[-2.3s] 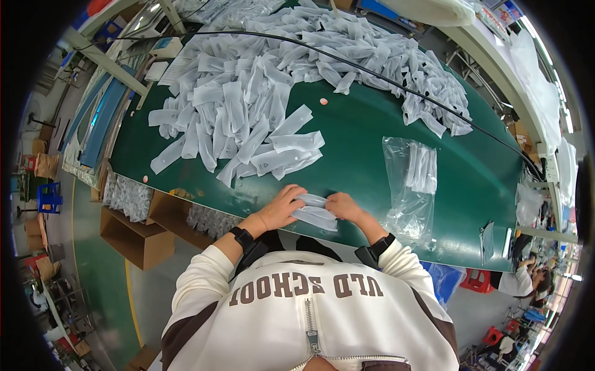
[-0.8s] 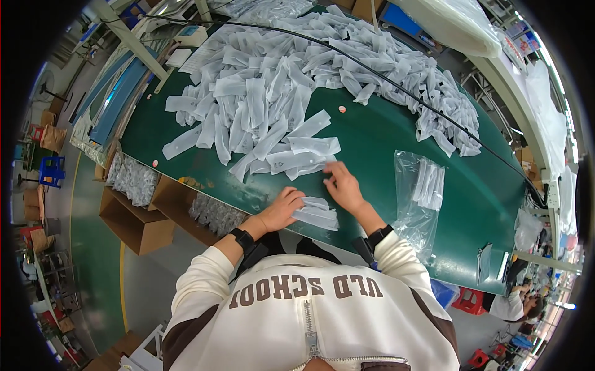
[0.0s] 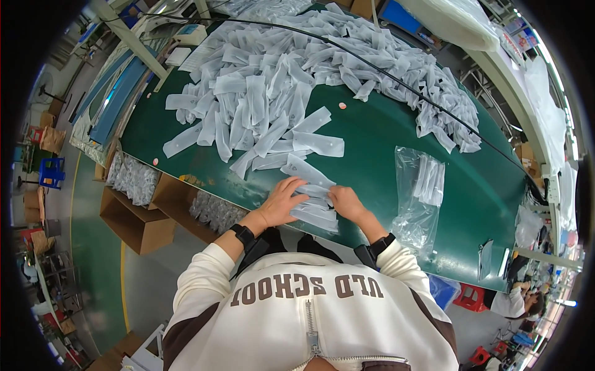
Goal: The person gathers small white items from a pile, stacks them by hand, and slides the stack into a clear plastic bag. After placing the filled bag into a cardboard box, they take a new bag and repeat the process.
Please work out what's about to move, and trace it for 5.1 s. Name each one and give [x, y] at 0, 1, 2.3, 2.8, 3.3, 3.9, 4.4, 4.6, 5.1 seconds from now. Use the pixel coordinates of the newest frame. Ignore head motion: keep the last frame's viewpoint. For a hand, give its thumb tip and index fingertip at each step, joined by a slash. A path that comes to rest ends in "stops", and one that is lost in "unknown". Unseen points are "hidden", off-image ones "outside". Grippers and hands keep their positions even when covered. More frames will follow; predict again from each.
clear plastic bag: [417, 199] [417, 199] [422, 194] [419, 187] [416, 190] [412, 182] stops
stack of white sleeves: [314, 209] [316, 205] [398, 261] [406, 204] [397, 174] hidden hidden hidden hidden
stack of white sleeves: hidden hidden hidden hidden hidden hidden [341, 201] [312, 209] [303, 206]
translucent white sleeve: [309, 173] [320, 188] hidden hidden hidden hidden hidden hidden hidden
translucent white sleeve: hidden hidden hidden hidden hidden [281, 160] [281, 160] [272, 162] [299, 179]
left hand: [296, 215]/[307, 198] [298, 216]/[307, 190] [397, 231]/[400, 224] [397, 217]/[396, 213] [389, 224]/[388, 220] [335, 173]/[338, 161] [326, 195]/[335, 188] [303, 206]/[311, 199] [288, 210]/[294, 202]
right hand: [329, 195]/[332, 196] [338, 194]/[342, 180] [391, 269]/[407, 256] [405, 207]/[399, 199] [384, 184]/[412, 178] [388, 218]/[396, 211] [348, 174]/[348, 164] [299, 169]/[296, 162] [317, 183]/[320, 178]

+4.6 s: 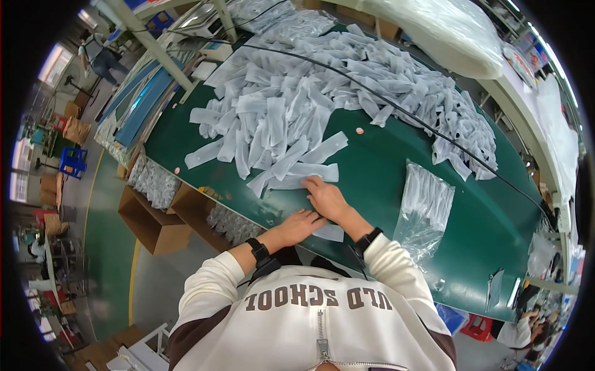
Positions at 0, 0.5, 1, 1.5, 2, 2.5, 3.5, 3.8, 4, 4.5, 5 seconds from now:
translucent white sleeve: [289, 183] [314, 201] [317, 200] [317, 218] hidden hidden hidden hidden hidden hidden hidden
translucent white sleeve: [315, 172] [315, 172] [315, 172] [315, 172] [316, 191] [315, 213] hidden hidden hidden hidden hidden
translucent white sleeve: [325, 148] [325, 148] [325, 148] [325, 148] [325, 148] [325, 148] [329, 154] [323, 189] [319, 208] hidden hidden
translucent white sleeve: hidden hidden hidden hidden [296, 162] [296, 162] [296, 162] [296, 162] [296, 162] [297, 174] [320, 201]
left hand: [316, 227]/[324, 221] [301, 230]/[307, 223] [304, 228]/[310, 223] [302, 227]/[309, 220] [302, 231]/[310, 217] [302, 233]/[311, 220] [306, 233]/[316, 214] [306, 231]/[315, 211] [307, 232]/[315, 213] [310, 239]/[318, 214] [308, 231]/[317, 208]
right hand: [315, 191]/[312, 184] [331, 206]/[334, 201] [340, 219]/[340, 212] [335, 216]/[330, 211] [339, 193]/[337, 190] [332, 216]/[334, 215] [343, 151]/[339, 143] [346, 190]/[344, 185] [341, 208]/[336, 204] [318, 167]/[313, 159] [341, 205]/[338, 199]

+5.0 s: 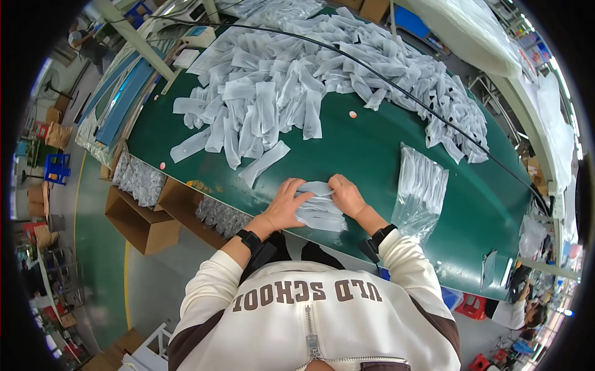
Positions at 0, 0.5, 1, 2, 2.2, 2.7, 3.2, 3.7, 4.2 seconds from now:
stack of white sleeves: [319, 208] [309, 207] [325, 223] [405, 202] [413, 181] hidden hidden hidden hidden
stack of white sleeves: hidden hidden hidden hidden hidden hidden hidden [326, 201] [332, 215]
left hand: [304, 220]/[312, 196] [303, 221]/[311, 194] [316, 230]/[333, 204] [419, 230]/[418, 228] [416, 229]/[416, 227] [349, 151]/[346, 132] [331, 170]/[338, 152] [320, 215]/[331, 191] [316, 221]/[319, 211]
right hand: [335, 191]/[332, 185] [314, 223]/[310, 188] [326, 239]/[334, 207] [391, 213]/[403, 213] [409, 185]/[434, 187] [414, 234]/[428, 226] [422, 249]/[431, 242] [341, 205]/[342, 199] [352, 189]/[352, 184]

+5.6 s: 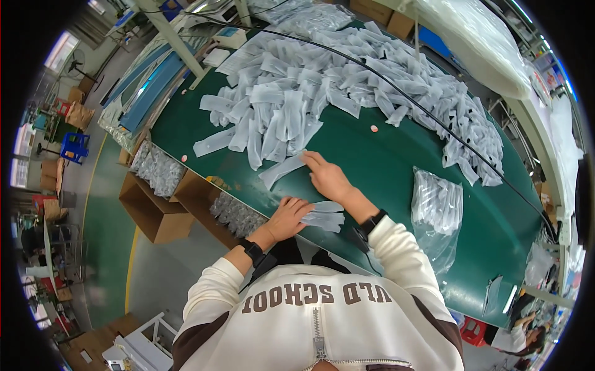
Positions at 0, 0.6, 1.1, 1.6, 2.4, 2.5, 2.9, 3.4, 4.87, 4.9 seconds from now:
stack of white sleeves: [320, 216] [312, 211] [319, 214] [328, 212] [319, 208] [324, 209] [360, 238] [410, 287] [421, 201] [422, 199]
translucent white sleeve: [283, 170] [308, 199] hidden hidden hidden hidden hidden hidden hidden hidden
translucent white sleeve: hidden [302, 137] [309, 154] [327, 195] hidden hidden hidden hidden hidden hidden
left hand: [305, 226]/[311, 212] [298, 226]/[305, 206] [304, 227]/[314, 200] [311, 222]/[326, 200] [316, 194]/[323, 190] [321, 195]/[328, 192] [370, 221]/[377, 218] [420, 247]/[422, 243] [410, 256]/[410, 254] [410, 257]/[409, 255]
right hand: [317, 175]/[310, 167] [329, 184]/[321, 179] [332, 153]/[328, 146] [343, 200]/[345, 199] [316, 226]/[324, 195] [319, 226]/[327, 198] [350, 254]/[369, 231] [408, 295]/[415, 280] [407, 191]/[432, 190] [408, 190]/[433, 189]

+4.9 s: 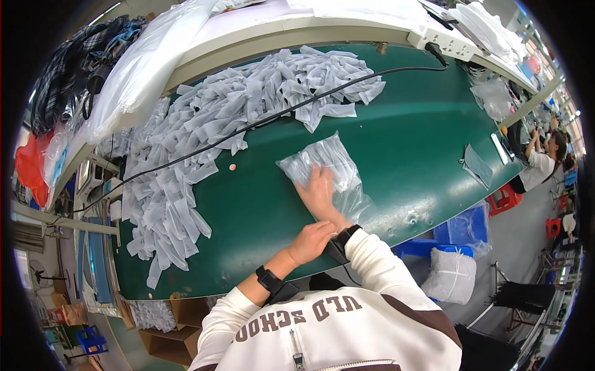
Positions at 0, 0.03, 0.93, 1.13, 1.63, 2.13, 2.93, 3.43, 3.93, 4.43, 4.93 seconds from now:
stack of white sleeves: [316, 178] [316, 176] [306, 185] [306, 185] hidden hidden hidden hidden hidden hidden hidden
translucent white sleeve: hidden hidden hidden hidden hidden hidden hidden hidden [213, 207] [218, 221] [218, 221]
left hand: [335, 234]/[334, 233] [335, 235]/[333, 234] [321, 232]/[318, 231] [322, 232]/[319, 231] [324, 233]/[322, 231] [319, 230]/[316, 225] [337, 229]/[339, 224] [213, 200]/[199, 190] [253, 212]/[237, 198] [244, 233]/[238, 223] [260, 246]/[266, 245]
right hand: [299, 183]/[316, 161] [298, 182]/[315, 160] [322, 174]/[322, 167] [323, 172]/[322, 165] [323, 187]/[323, 181] [313, 190]/[318, 190] [308, 187]/[314, 189] [359, 225]/[360, 231] [329, 216]/[329, 218] [245, 191]/[255, 176] [257, 185]/[262, 181]

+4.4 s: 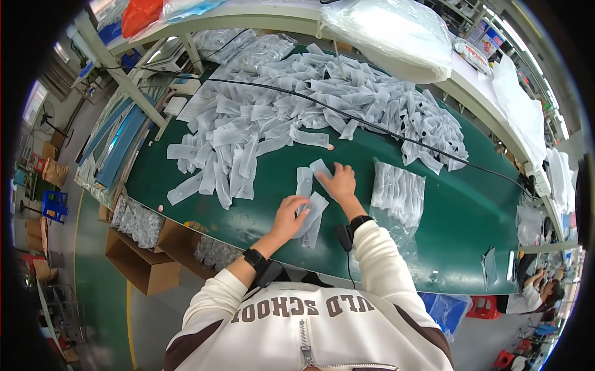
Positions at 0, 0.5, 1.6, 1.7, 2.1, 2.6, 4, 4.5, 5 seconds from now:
stack of white sleeves: hidden hidden [277, 246] [281, 249] [280, 245] [284, 236] [296, 240] [296, 230] [291, 229]
translucent white sleeve: [311, 213] [313, 217] [295, 214] [285, 219] [276, 218] hidden hidden hidden hidden
translucent white sleeve: [310, 138] [310, 138] [310, 138] [310, 138] [310, 138] [310, 138] [304, 136] [294, 209] hidden
left hand: [308, 210]/[309, 199] [315, 230]/[317, 232] [275, 250]/[273, 241] [277, 252]/[279, 242] [279, 246]/[280, 240] [280, 247]/[284, 237] [295, 257]/[298, 228] [294, 248]/[298, 219] [282, 243]/[293, 212]
right hand: [323, 173]/[338, 166] [343, 177]/[351, 177] [284, 200]/[288, 196] [277, 204]/[281, 199] [291, 235]/[296, 223] [304, 202]/[311, 200] [317, 149]/[318, 143] [308, 219]/[305, 208] [293, 244]/[297, 212]

